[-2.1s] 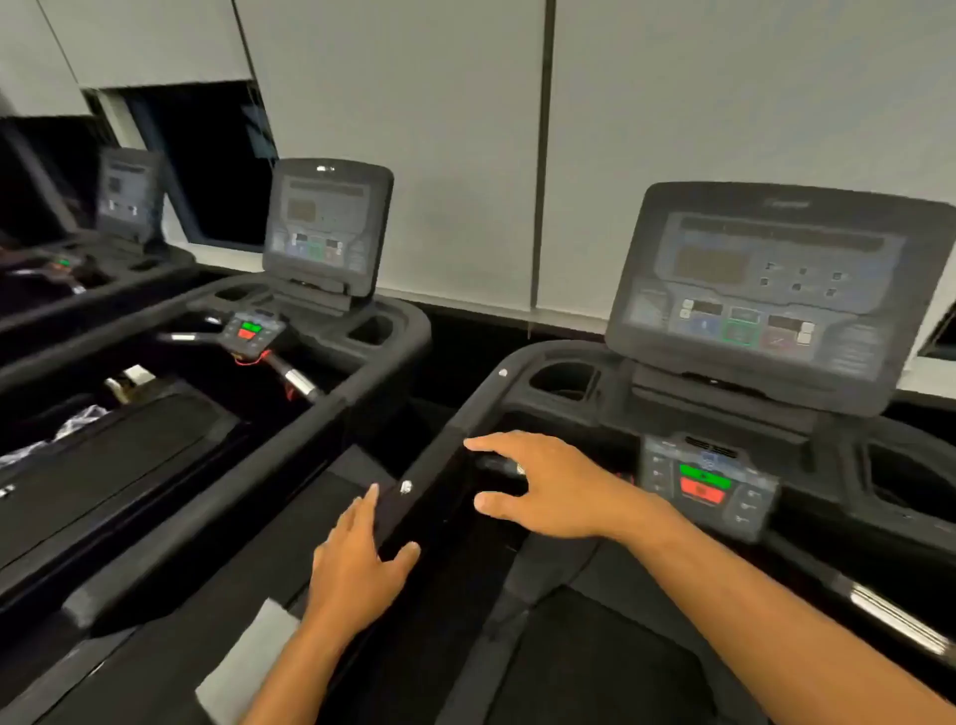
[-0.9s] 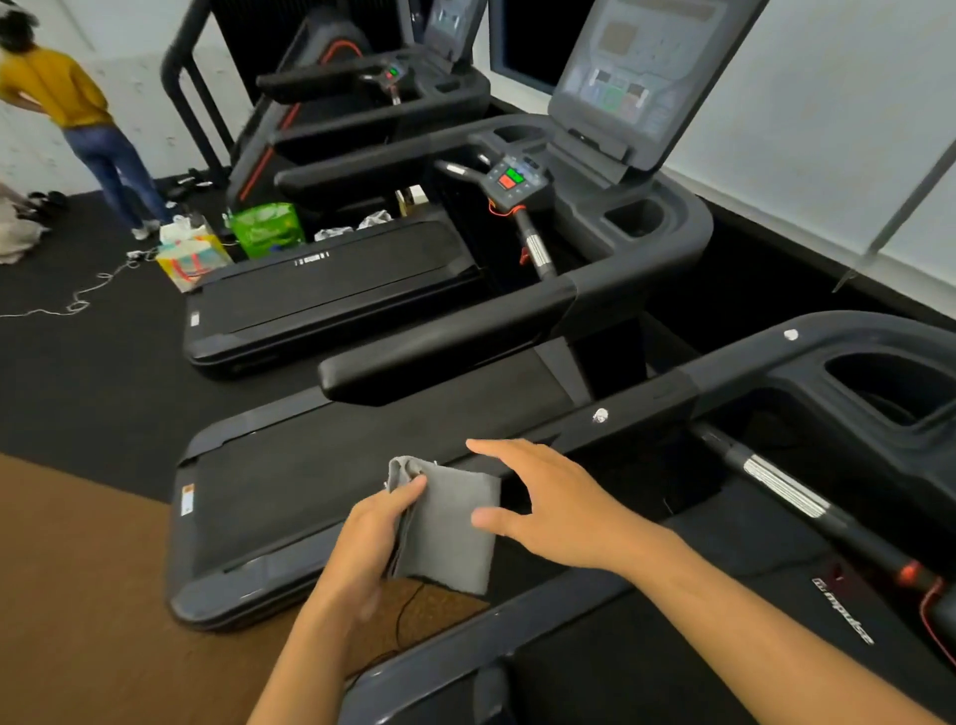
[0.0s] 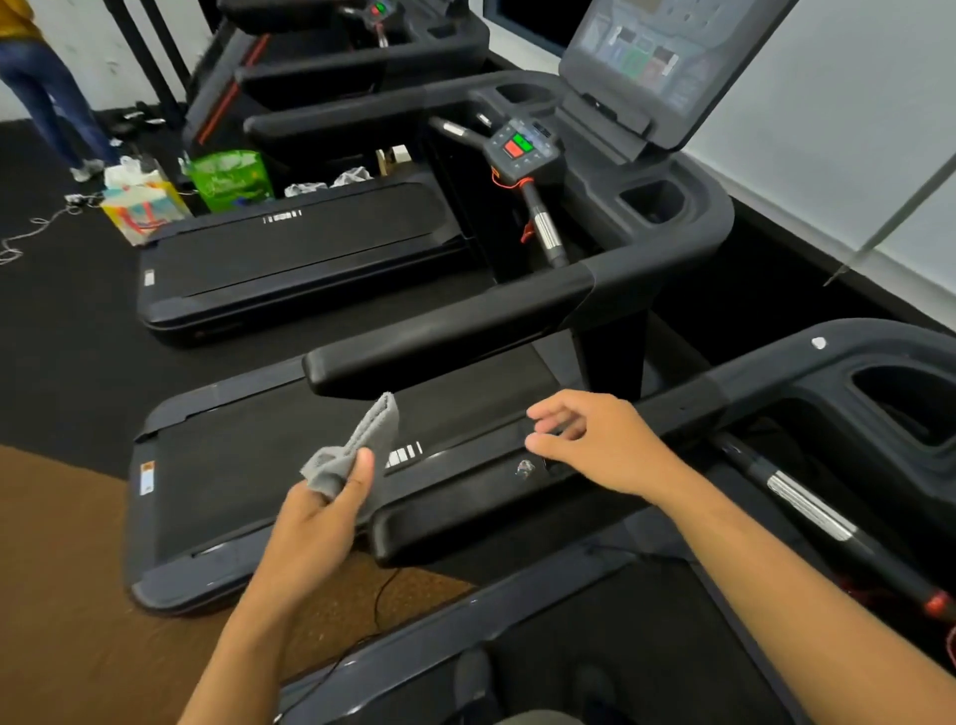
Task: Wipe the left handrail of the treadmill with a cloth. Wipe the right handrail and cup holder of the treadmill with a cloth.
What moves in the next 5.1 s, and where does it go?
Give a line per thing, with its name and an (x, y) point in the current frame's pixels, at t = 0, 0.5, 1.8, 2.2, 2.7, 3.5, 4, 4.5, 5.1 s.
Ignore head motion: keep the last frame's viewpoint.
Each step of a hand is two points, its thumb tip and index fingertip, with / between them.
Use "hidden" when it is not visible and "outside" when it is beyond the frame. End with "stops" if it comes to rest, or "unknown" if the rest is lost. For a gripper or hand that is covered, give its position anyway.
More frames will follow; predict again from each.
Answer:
gray cleaning cloth: (354, 447) (472, 487) (564, 460) (576, 442) (684, 401) (651, 399) (627, 414) (574, 448) (735, 395)
left hand: (370, 446)/(388, 472) (480, 500)/(459, 452) (538, 456)/(525, 441) (558, 445)/(530, 435) (671, 408)/(661, 384) (658, 404)/(643, 391) (621, 421)/(608, 402) (578, 425)/(553, 420) (679, 359)/(682, 362)
right hand: (529, 440)/(526, 415) (624, 452)/(617, 451) (741, 459)/(750, 437) (744, 453)/(752, 430) (733, 420)/(718, 346) (735, 412)/(701, 360) (737, 416)/(698, 362) (735, 412)/(699, 361) (730, 409)/(658, 358)

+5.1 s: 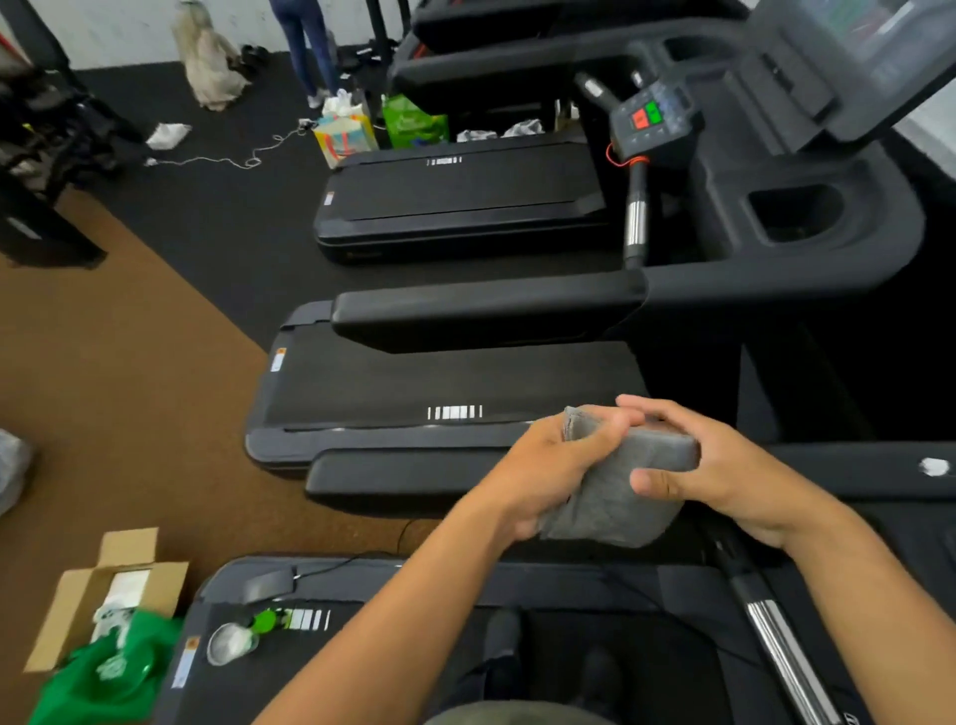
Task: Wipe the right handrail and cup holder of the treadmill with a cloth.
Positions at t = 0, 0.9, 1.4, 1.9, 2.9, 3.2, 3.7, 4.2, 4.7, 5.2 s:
gray cleaning cloth: (615, 481) (682, 484) (687, 444) (650, 467) (867, 447) (776, 452) outside outside outside (855, 444)
left hand: (618, 415)/(638, 421) (660, 476)/(669, 489) (698, 455)/(704, 464) (624, 442)/(612, 421) (759, 430)/(727, 432) (756, 409)/(727, 416) (784, 413)/(735, 423) (798, 413)/(747, 425) (771, 415)/(731, 426) (774, 419)/(725, 428)
right hand: (632, 496)/(610, 406) (694, 454)/(737, 412) (689, 495)/(714, 403) (640, 518)/(661, 445) (854, 463)/(855, 431) (753, 476)/(766, 431) outside (948, 435)/outside outside (816, 450)/(823, 416)

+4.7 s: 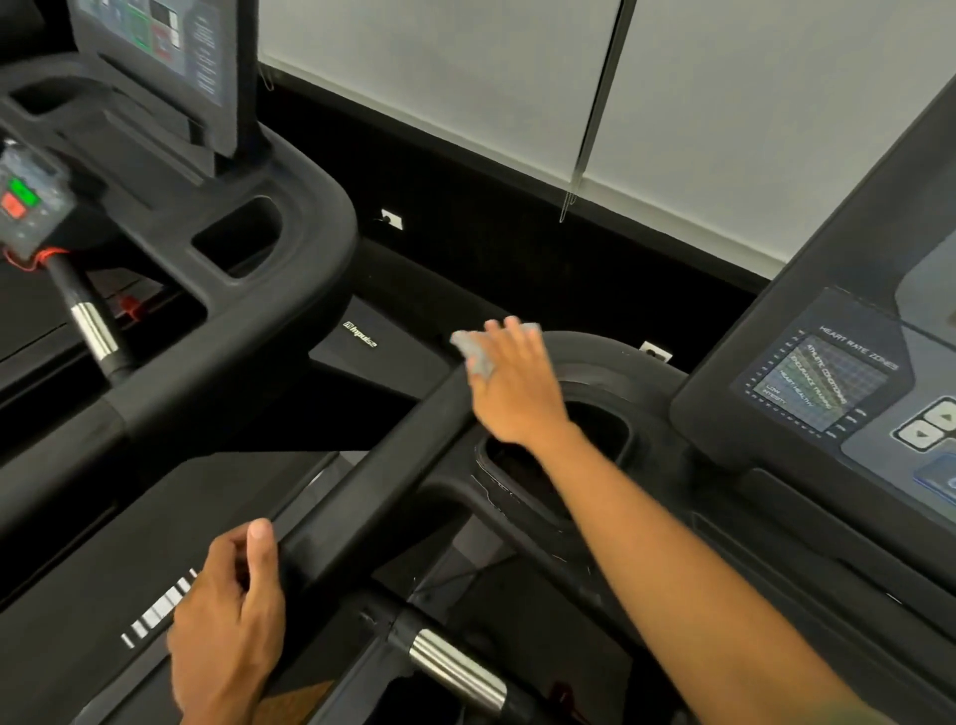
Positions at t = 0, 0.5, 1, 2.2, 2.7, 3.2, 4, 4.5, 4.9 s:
gray cleaning cloth: (488, 350) (382, 443) (391, 447) (564, 339) (507, 347) (659, 371) (490, 375) (504, 410) (603, 400)
left hand: (252, 519)/(268, 525) (257, 523)/(270, 528) (262, 521)/(274, 526) (259, 516)/(289, 538) (268, 511)/(290, 545) (282, 516)/(291, 550) (288, 523)/(287, 543) (292, 526)/(286, 543) (287, 535)/(288, 536)
right hand: (478, 369)/(478, 341) (352, 481)/(351, 434) (359, 482)/(366, 462) (528, 343)/(547, 334) (492, 367)/(497, 329) (646, 379)/(681, 354) (488, 415)/(489, 369) (486, 453)/(492, 422) (594, 441)/(608, 406)

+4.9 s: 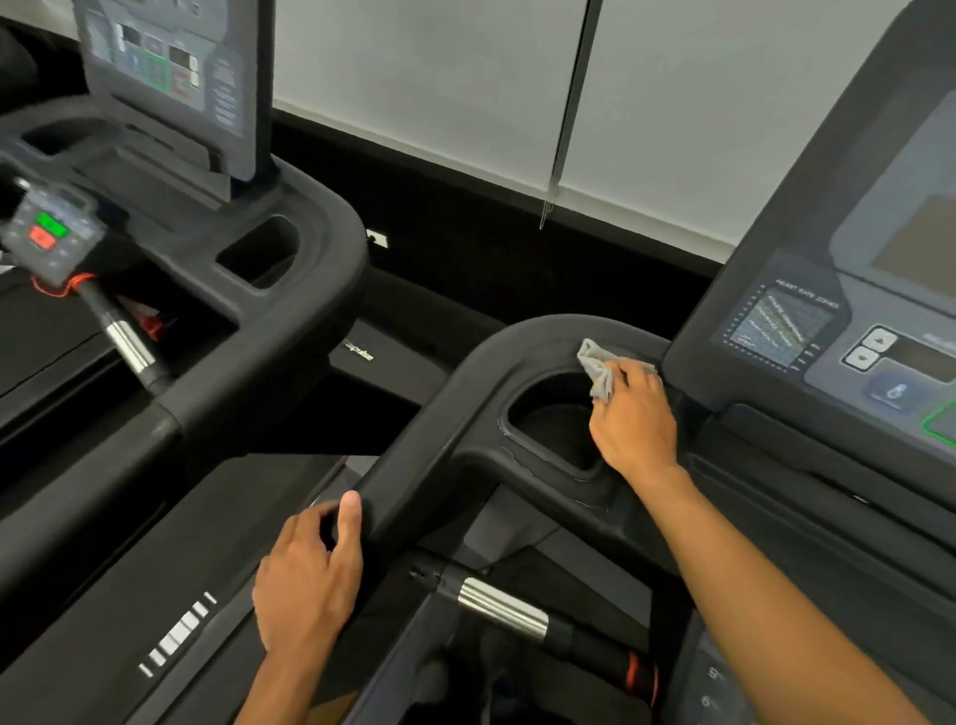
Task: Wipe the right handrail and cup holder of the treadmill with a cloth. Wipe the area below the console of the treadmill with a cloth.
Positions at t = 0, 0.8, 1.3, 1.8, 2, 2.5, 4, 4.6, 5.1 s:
gray cleaning cloth: (605, 368) (483, 528) (467, 443) (562, 491) (578, 493) (594, 499) (527, 473) (569, 497) (531, 370)
left hand: (348, 495)/(340, 507) (473, 512)/(452, 443) (482, 403)/(484, 418) (588, 559)/(581, 500) (573, 545)/(603, 499) (588, 560)/(604, 501) (521, 533)/(552, 475) (575, 563)/(587, 499) (543, 405)/(542, 369)
right hand: (601, 404)/(610, 373) (493, 502)/(479, 498) (587, 488)/(621, 455) (619, 546)/(657, 480) (620, 542)/(658, 477) (624, 544)/(664, 478) (638, 544)/(665, 488) stops

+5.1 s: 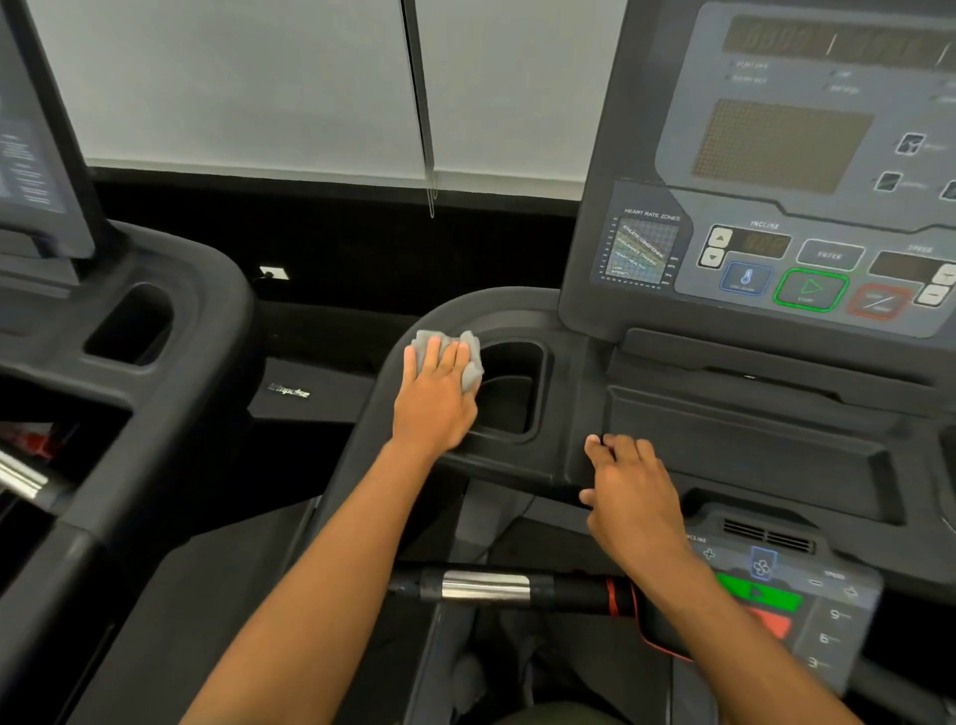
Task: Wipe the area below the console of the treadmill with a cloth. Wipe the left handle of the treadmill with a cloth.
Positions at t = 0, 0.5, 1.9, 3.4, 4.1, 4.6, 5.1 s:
gray cleaning cloth: (447, 359) (428, 448) (496, 475) (583, 591) (515, 582) (406, 594) (410, 614)
left hand: (467, 388)/(458, 354) (465, 486)/(440, 437) (529, 478)/(498, 471) (631, 616)/(610, 573) (553, 589)/(551, 564) (429, 621)/(405, 582) (414, 590)/(427, 587)
right hand: (582, 484)/(595, 425) (579, 483)/(599, 423) (659, 564)/(623, 536) (661, 619)/(636, 592) (571, 615)/(567, 584) (539, 622)/(536, 561) (544, 628)/(537, 561)

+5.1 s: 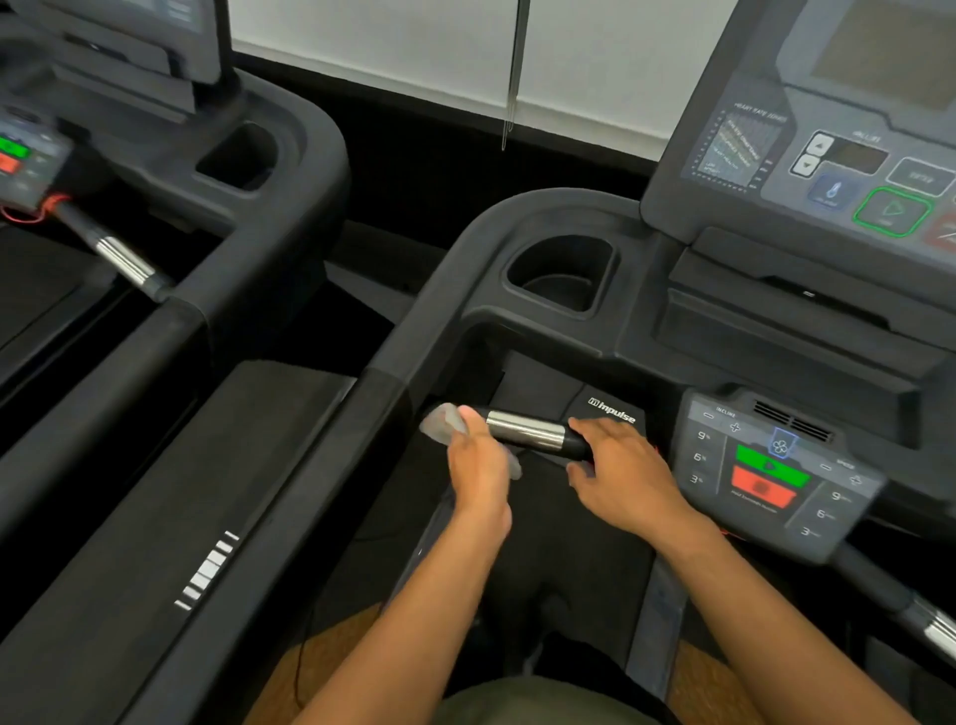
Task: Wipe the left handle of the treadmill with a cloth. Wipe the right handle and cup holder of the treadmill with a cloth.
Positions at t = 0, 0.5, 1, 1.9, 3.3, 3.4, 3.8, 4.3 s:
gray cleaning cloth: (456, 433) (547, 428) (569, 431) (358, 437) (205, 643) (282, 559) (611, 491) outside
left hand: (467, 407)/(470, 422) (570, 435)/(574, 419) (621, 488)/(621, 436) (389, 484)/(392, 434) (285, 615)/(232, 594) (349, 550)/(303, 524) (579, 459)/(584, 459) outside
right hand: (573, 460)/(575, 413) (595, 440)/(587, 392) (588, 424)/(580, 388) (523, 418)/(506, 380) (665, 624)/(633, 595) (719, 636)/(685, 604) (840, 677)/(807, 650) outside/(904, 696)

